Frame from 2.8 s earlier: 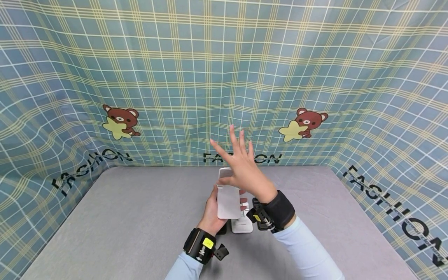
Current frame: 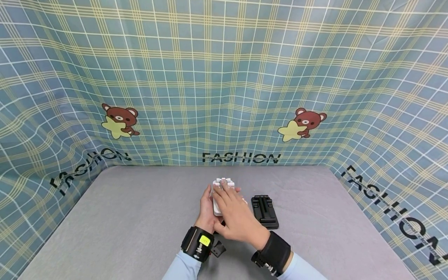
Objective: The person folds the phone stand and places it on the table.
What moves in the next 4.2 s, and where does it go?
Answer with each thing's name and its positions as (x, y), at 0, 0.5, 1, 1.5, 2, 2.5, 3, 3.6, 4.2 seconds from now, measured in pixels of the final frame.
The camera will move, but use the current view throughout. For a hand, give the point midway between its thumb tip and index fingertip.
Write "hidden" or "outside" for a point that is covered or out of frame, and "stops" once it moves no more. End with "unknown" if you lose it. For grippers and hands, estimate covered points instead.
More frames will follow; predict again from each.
white folding phone stand: (223, 196) (223, 196) (223, 195) (221, 194) (217, 192) (204, 197) (191, 209) (188, 214) hidden
right hand: (213, 207) (211, 209) (214, 198) (237, 183) (226, 191) (213, 197) (199, 211) (198, 220) unknown

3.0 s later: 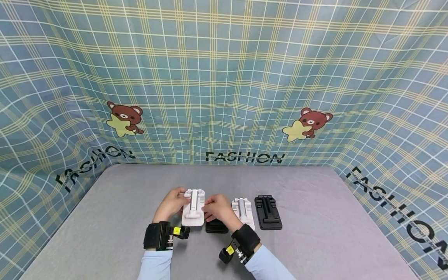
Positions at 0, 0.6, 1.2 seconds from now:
right hand: (202, 210) (201, 219) unknown

